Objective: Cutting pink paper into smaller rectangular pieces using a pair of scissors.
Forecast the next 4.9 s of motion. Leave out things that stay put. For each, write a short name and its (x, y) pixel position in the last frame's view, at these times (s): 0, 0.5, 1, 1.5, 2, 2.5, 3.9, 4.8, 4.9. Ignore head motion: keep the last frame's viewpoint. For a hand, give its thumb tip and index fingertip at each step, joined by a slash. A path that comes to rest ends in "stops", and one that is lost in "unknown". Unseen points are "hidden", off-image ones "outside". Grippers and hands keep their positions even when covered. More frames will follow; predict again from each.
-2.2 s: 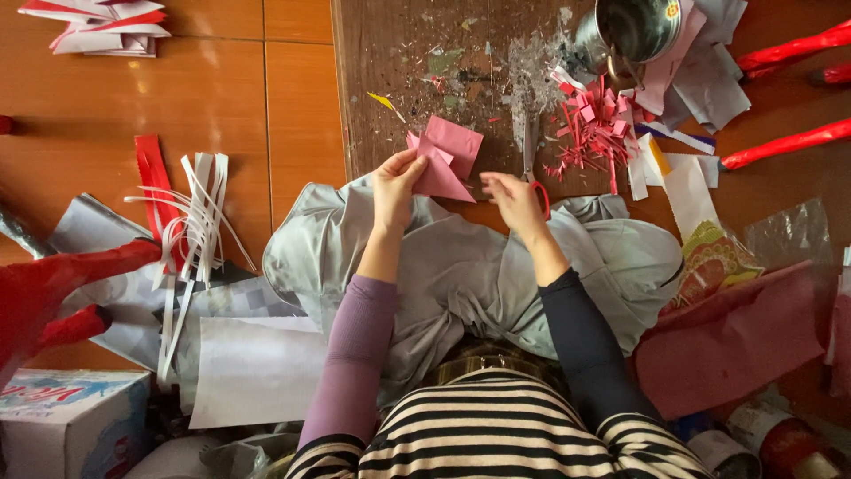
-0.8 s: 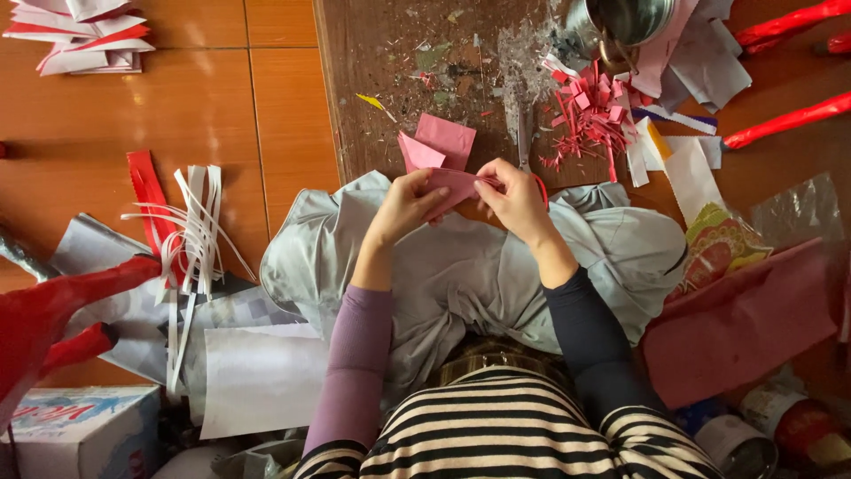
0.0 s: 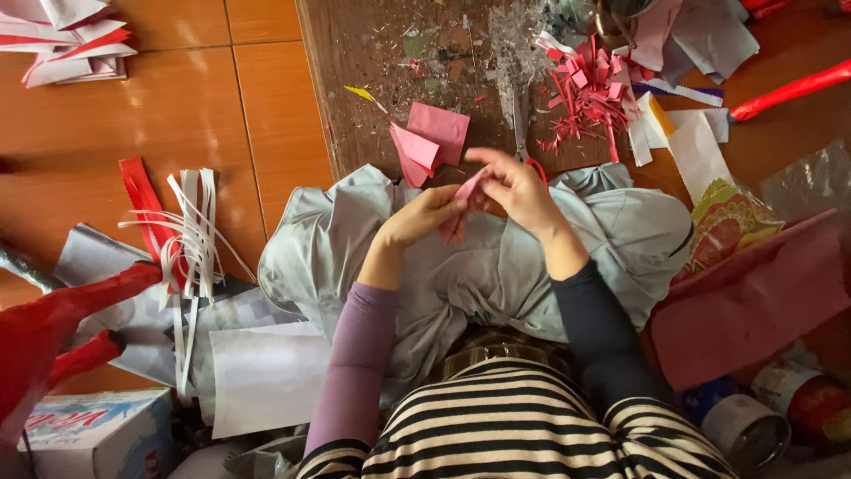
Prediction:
red-handled scissors: (521, 150) (521, 150) (521, 150) (521, 150) (521, 150) (521, 150) (505, 145) (475, 197) (469, 201)
folded pink paper: (461, 200) (461, 199) (461, 196) (453, 182) (451, 189) (444, 193) (406, 171) (428, 162) (427, 161)
left hand: (466, 203)/(472, 213) (464, 195)/(469, 206) (458, 196)/(455, 216) (444, 187)/(446, 191) (441, 190)/(436, 199) (441, 188)/(440, 195) (402, 163)/(408, 164) (422, 158)/(423, 154) (421, 161)/(423, 155)
right hand: (481, 179)/(467, 160) (472, 174)/(460, 179) (483, 166)/(461, 174) (452, 178)/(459, 179) (459, 170)/(461, 177) (454, 174)/(460, 172) (484, 165)/(506, 129) (468, 213)/(458, 204) (464, 216)/(452, 205)

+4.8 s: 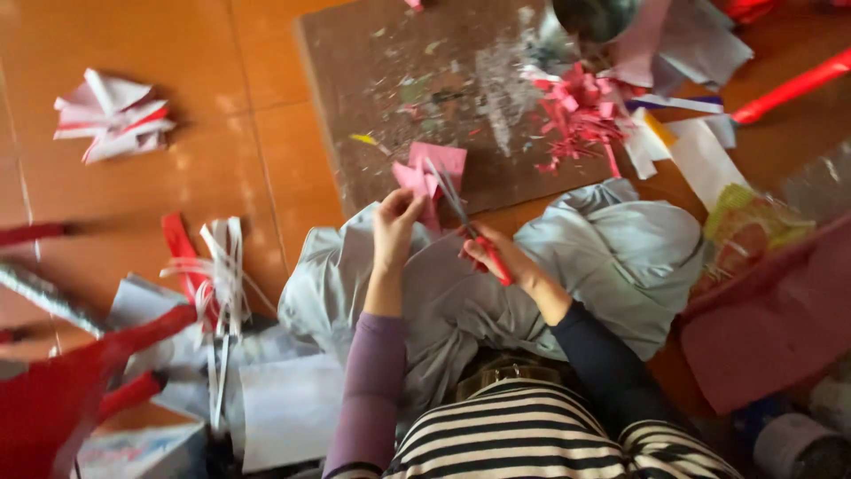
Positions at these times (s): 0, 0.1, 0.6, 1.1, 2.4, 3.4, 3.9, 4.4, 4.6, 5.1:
red-handled scissors: (469, 229) (463, 232) (455, 232) (454, 236) (504, 184) (513, 173) stops
folded pink paper: (427, 200) (425, 199) (437, 214) (440, 212) (426, 206) (442, 204) (435, 220) (443, 239) (442, 225) (422, 179)
left hand: (421, 196)/(422, 192) (419, 199)/(421, 194) (435, 210)/(434, 205) (435, 207)/(436, 201) (423, 200)/(425, 195) (441, 202)/(437, 202) (432, 198)/(439, 204) (452, 214)/(454, 221) (445, 217)/(449, 220) (434, 204)/(433, 187)
right hand: (465, 244)/(458, 237) (461, 248)/(452, 238) (446, 247)/(449, 235) (447, 242)/(447, 237) (489, 200)/(506, 197) (448, 214)/(452, 217) (583, 142)/(591, 128) (448, 212)/(445, 207) (458, 200)/(459, 202) (456, 191)/(457, 192)

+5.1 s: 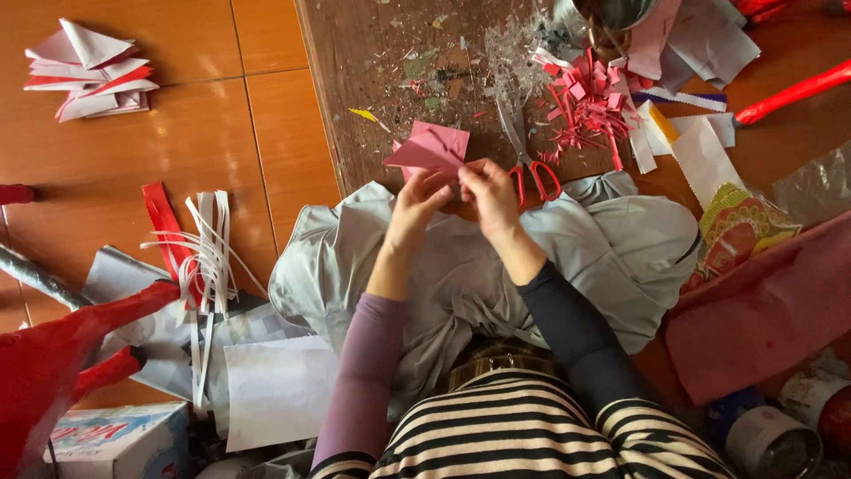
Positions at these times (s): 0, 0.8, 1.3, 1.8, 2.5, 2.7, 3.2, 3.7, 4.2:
red-handled scissors: (524, 157) (530, 153) (467, 226) (462, 220) (542, 154) (552, 152) (560, 158) stops
folded pink paper: (428, 154) (390, 161) (395, 162) (399, 163) (390, 161) (378, 163) (398, 169) (403, 74) hidden
left hand: (440, 183)/(439, 164) (412, 168)/(418, 169) (418, 168)/(424, 169) (424, 171)/(428, 170) (414, 167)/(418, 171) (399, 165)/(403, 165) (416, 174)/(419, 178) (407, 170)/(407, 162) (390, 166)/(387, 156)
right hand: (464, 170)/(465, 171) (522, 180)/(534, 152) (457, 244)/(461, 225) (453, 239)/(459, 230) (525, 159)/(542, 154) (540, 165)/(555, 150) (431, 167)/(426, 173) (433, 78)/(438, 89) (419, 153)/(439, 147)

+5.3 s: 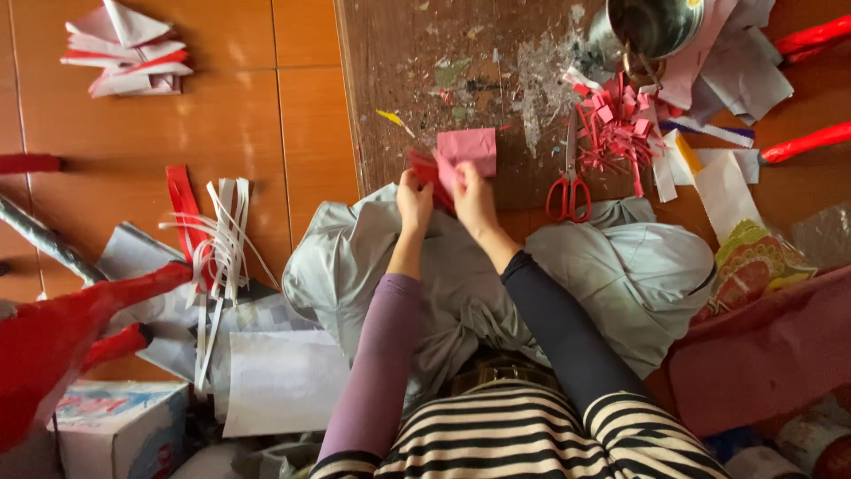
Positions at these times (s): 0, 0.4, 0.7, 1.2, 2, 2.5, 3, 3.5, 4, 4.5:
folded red and pink paper: (435, 177) (426, 179) (428, 178) (439, 203) (445, 219) (450, 215) (470, 203) (482, 196) (469, 193) (457, 195)
left hand: (429, 179)/(421, 170) (431, 179)/(438, 177) (427, 177)/(442, 181) (434, 183)/(444, 179) (427, 187)/(448, 177) (455, 197)/(456, 175) (456, 201)/(459, 169) (459, 204)/(463, 196) (451, 192)/(464, 196) (453, 192)/(454, 176)
right hand: (451, 174)/(455, 170) (445, 192)/(436, 175) (437, 203)/(439, 176) (460, 189)/(460, 181) (468, 200)/(444, 209) (459, 204)/(457, 199) (487, 183)/(481, 178) (509, 177)/(503, 174) (495, 179)/(497, 170) (482, 181)/(485, 172)

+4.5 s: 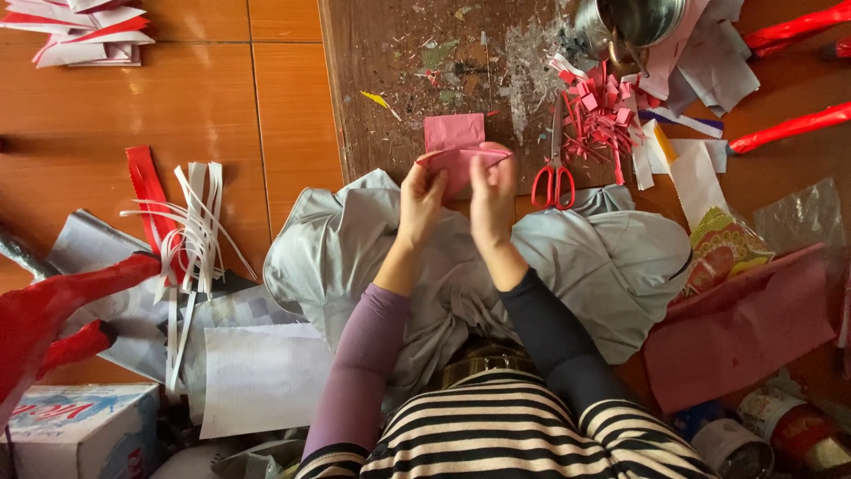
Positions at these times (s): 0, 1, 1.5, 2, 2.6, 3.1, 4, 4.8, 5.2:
folded red and pink paper: (460, 166) (457, 180) (459, 178) (452, 184) (453, 189) (462, 184) (459, 197) (467, 205) (465, 202)
left hand: (445, 171)/(445, 154) (436, 174)/(451, 166) (440, 169)/(451, 156) (444, 174)/(457, 162) (452, 187)/(456, 164) (456, 190)/(452, 161) (448, 191)/(460, 178) (471, 204)/(477, 211) (469, 190)/(473, 205)
right hand: (477, 158)/(479, 149) (476, 188)/(466, 186) (476, 185)/(462, 180) (460, 176)/(459, 159) (470, 167)/(471, 159) (483, 173)/(482, 160) (491, 183)/(489, 180) (488, 192)/(472, 175) (476, 177)/(472, 183)

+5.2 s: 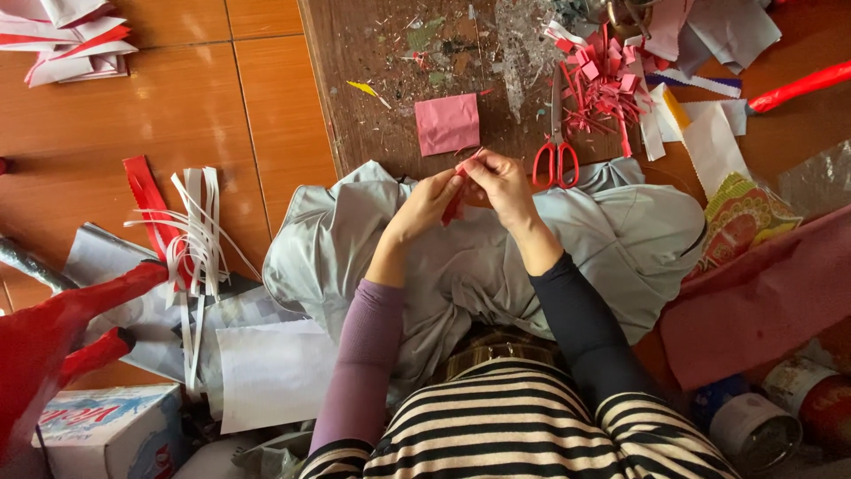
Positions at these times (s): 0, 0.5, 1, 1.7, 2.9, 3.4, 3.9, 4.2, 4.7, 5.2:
red-handled scissors: (556, 138) (556, 138) (541, 138) (460, 206) (453, 197) (472, 184) (464, 162) (518, 129) (571, 126) (564, 120)
folded red and pink paper: (456, 190) (430, 170) (427, 161) (443, 181) (433, 184) (433, 176) (442, 183) (410, 164) (412, 163) (418, 165)
left hand: (459, 178)/(465, 193) (428, 162)/(436, 169) (420, 158)/(427, 154) (441, 175)/(439, 170) (439, 175)/(430, 165) (437, 171)/(435, 161) (448, 171)/(448, 168) (400, 148)/(407, 150) (396, 151)/(406, 146) (408, 154)/(414, 147)
right hand: (465, 164)/(462, 171) (505, 161)/(513, 143) (519, 168)/(535, 145) (455, 212)/(459, 200) (457, 217)/(453, 199) (453, 199)/(452, 191) (448, 180)/(455, 162) (543, 126)/(524, 152) (562, 141)/(585, 109) (450, 178)/(443, 151)

